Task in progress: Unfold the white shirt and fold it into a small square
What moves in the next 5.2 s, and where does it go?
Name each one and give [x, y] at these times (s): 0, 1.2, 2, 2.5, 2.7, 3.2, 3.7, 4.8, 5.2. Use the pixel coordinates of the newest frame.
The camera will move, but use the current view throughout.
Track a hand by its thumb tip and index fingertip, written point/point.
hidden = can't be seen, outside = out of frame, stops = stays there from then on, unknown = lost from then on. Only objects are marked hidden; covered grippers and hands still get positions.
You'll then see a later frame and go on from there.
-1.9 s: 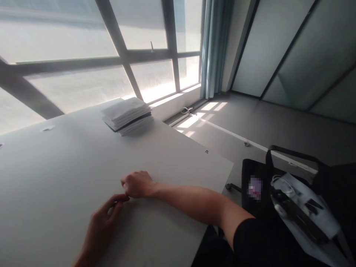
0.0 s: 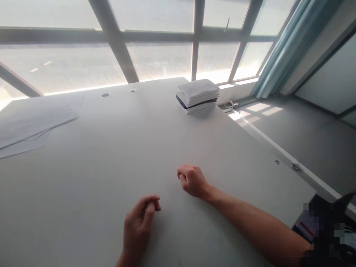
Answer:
white garment: [197, 88] [197, 88] [197, 88] [197, 87] [197, 88] [184, 97] [132, 126] [87, 120] outside
white garment: [201, 98] [201, 98] [201, 98] [200, 97] [200, 97] [187, 107] [138, 140] [126, 140] [126, 140]
dark navy garment: [201, 104] [201, 104] [201, 104] [201, 102] [200, 103] [187, 112] [141, 145] [146, 146] [146, 146]
white garment: [201, 108] [201, 108] [201, 108] [201, 107] [200, 107] [187, 117] [143, 150] [140, 156] [140, 156]
white garment: [202, 112] [202, 112] [202, 112] [201, 111] [201, 111] [188, 122] [144, 157] [142, 162] [142, 162]
left hand: [154, 198]/[159, 200] [166, 194]/[168, 185] [165, 127]/[154, 118] [189, 114]/[186, 109] [189, 114]/[186, 111] [177, 127]/[171, 121] [128, 163]/[123, 154] [4, 131]/[16, 147] outside
right hand: [183, 175]/[180, 180] [182, 164]/[178, 167] [216, 109]/[217, 104] [215, 102]/[212, 101] [214, 105]/[211, 102] [202, 119]/[199, 114] [165, 145]/[161, 137] [162, 146]/[159, 139] [162, 147]/[162, 139]

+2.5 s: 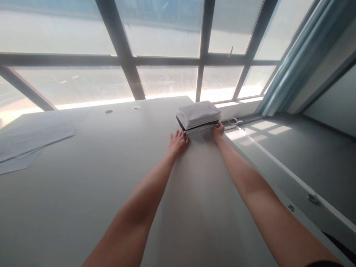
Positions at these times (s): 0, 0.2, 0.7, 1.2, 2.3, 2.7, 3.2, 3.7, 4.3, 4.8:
white garment: [199, 111] [198, 111] [183, 120] [121, 154] [65, 153] outside outside outside outside outside
white garment: [201, 120] [201, 121] [186, 131] [126, 170] [108, 175] stops
dark navy garment: [201, 125] [201, 126] [184, 138] [113, 189] outside stops
white garment: [201, 130] [201, 130] [186, 142] [129, 182] [125, 190] stops
white garment: [202, 134] [201, 135] [186, 147] [131, 190] [127, 197] stops
left hand: [189, 137]/[186, 131] [189, 137]/[186, 133] [174, 151]/[169, 143] [111, 196]/[109, 182] outside unknown
right hand: [217, 126]/[214, 123] [216, 128]/[213, 125] [202, 143]/[199, 137] [157, 174]/[155, 164] [154, 175]/[153, 165] [154, 176]/[156, 165] stops

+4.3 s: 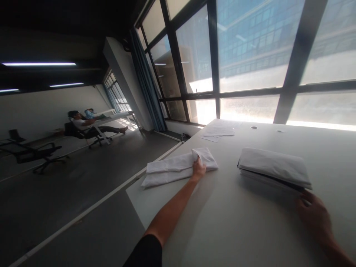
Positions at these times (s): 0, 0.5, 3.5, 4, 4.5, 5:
white garment: [181, 167] [186, 165] [142, 200] stops
white garment: [274, 165] [274, 165] hidden hidden hidden [179, 167]
left hand: [206, 163]/[203, 153] [209, 172]/[210, 160] unknown

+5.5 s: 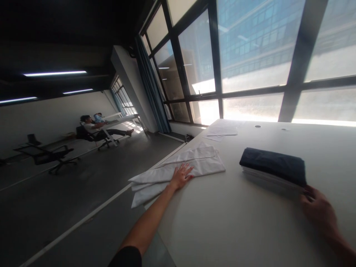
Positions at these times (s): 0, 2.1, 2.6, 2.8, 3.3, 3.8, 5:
white garment: [184, 168] [205, 160] stops
dark navy garment: [273, 164] hidden [183, 156] [178, 159] [173, 164] [191, 160] [191, 160]
white garment: [271, 179] [271, 179] [271, 179] [271, 179] [271, 179] [271, 179] [270, 165]
right hand: [301, 193]/[304, 185] [298, 193]/[300, 184] [299, 193]/[300, 184] [298, 193]/[299, 184] [298, 193]/[299, 184] [298, 192]/[298, 184] [297, 191]/[296, 183]

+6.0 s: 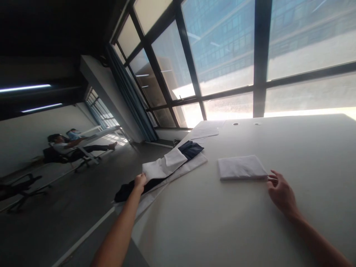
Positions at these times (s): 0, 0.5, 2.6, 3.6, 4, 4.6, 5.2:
white garment: [165, 165] [162, 165] [138, 183] stops
white garment: [242, 168] [242, 168] [242, 168] [179, 166] [181, 166] [180, 166] [184, 166]
left hand: [146, 169]/[147, 168] [159, 176]/[157, 172] [138, 165]/[133, 161] [164, 179]/[166, 177] [167, 178]/[168, 176] [170, 178]/[176, 171] [180, 179]/[183, 168]

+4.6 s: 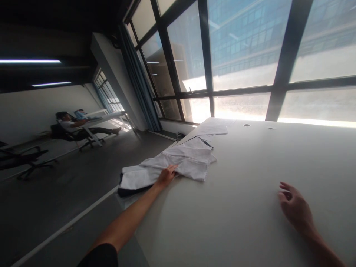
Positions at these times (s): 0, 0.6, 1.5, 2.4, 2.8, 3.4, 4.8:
white garment: [187, 162] [193, 163] [191, 156] [190, 152] stops
left hand: [173, 172]/[180, 166] [183, 175]/[187, 164] [183, 167]/[185, 158] [259, 186]/[266, 181] [260, 187]/[266, 182] [260, 191]/[267, 187] [258, 201]/[267, 200]
right hand: [280, 192]/[279, 184] [281, 193]/[280, 184] [280, 192]/[278, 183] [280, 189]/[275, 178] [283, 190]/[277, 178] [283, 194]/[277, 183] [294, 214]/[285, 203]

